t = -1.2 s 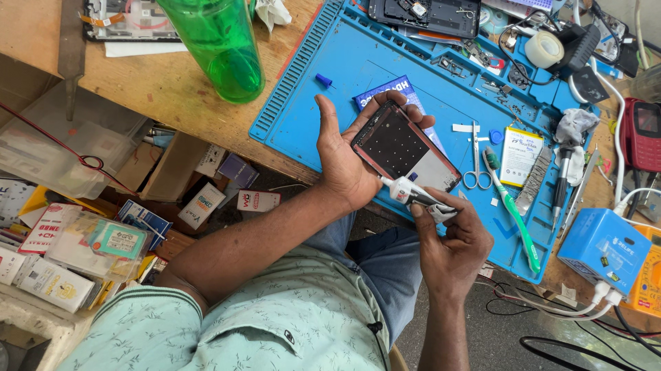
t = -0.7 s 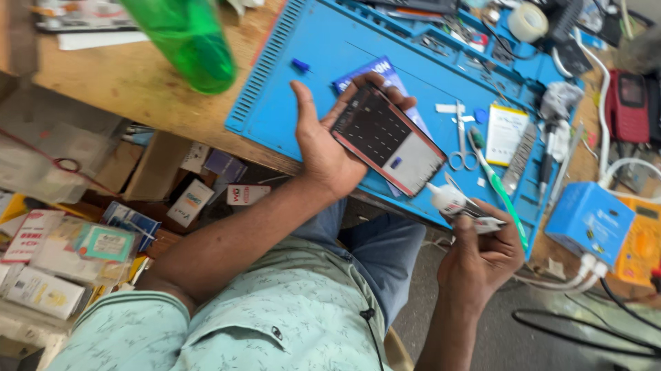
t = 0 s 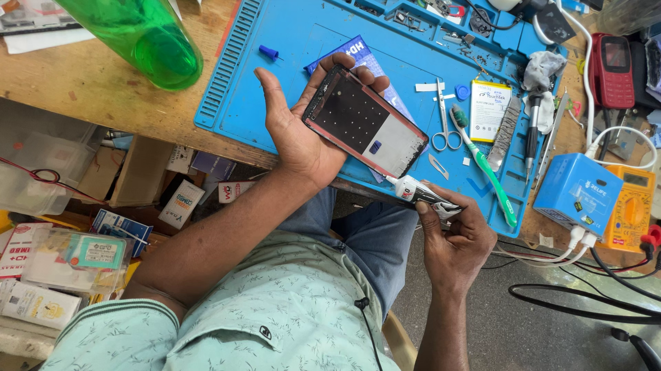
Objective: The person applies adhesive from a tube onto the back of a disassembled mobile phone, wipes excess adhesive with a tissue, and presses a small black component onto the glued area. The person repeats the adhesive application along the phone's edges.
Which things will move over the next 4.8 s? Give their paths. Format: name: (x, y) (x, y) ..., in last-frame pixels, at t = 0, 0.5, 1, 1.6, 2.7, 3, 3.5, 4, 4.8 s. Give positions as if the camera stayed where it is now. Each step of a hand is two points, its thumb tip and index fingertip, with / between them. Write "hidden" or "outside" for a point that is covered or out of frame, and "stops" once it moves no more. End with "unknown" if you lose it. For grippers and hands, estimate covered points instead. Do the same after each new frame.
red-edged phone frame: (366, 123) (365, 122) (365, 121) (365, 121) (365, 123) (363, 122) (365, 118) (358, 108) (359, 107)
left hand: (249, 71)/(343, 62) (250, 70)/(345, 64) (251, 72)/(345, 65) (249, 68)/(345, 66) (248, 71)/(343, 65) (251, 67)/(345, 63) (256, 54)/(352, 55) (248, 45)/(343, 44) (249, 46)/(343, 43)

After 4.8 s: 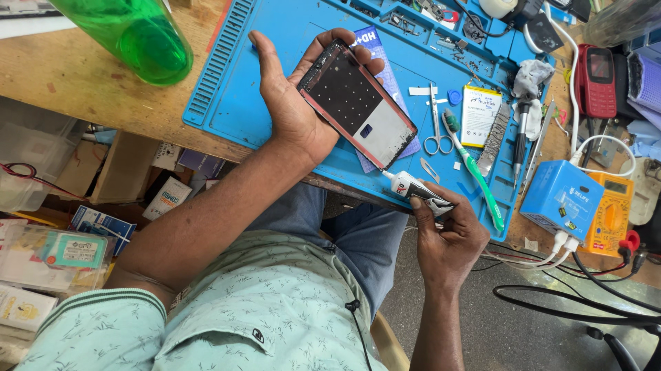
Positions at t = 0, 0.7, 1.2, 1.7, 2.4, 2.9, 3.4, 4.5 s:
red-edged phone frame: (356, 104) (357, 104) (356, 104) (357, 102) (361, 112) (367, 120) (360, 114) (358, 115)
adhesive tube: (419, 193) (421, 193) (422, 192) (422, 192) (465, 181) (416, 69) (396, 66) (391, 68)
left hand: (245, 37)/(343, 38) (245, 38)/(341, 39) (246, 36)/(340, 38) (248, 37)/(342, 38) (255, 27)/(354, 31) (265, 36)/(357, 46) (265, 34)/(353, 41) (265, 35)/(353, 41)
right hand: (415, 199)/(429, 186) (417, 199)/(431, 186) (417, 199)/(433, 185) (418, 199)/(433, 186) (463, 183)/(475, 168) (413, 81)/(423, 59) (390, 79)/(401, 56) (387, 80)/(400, 60)

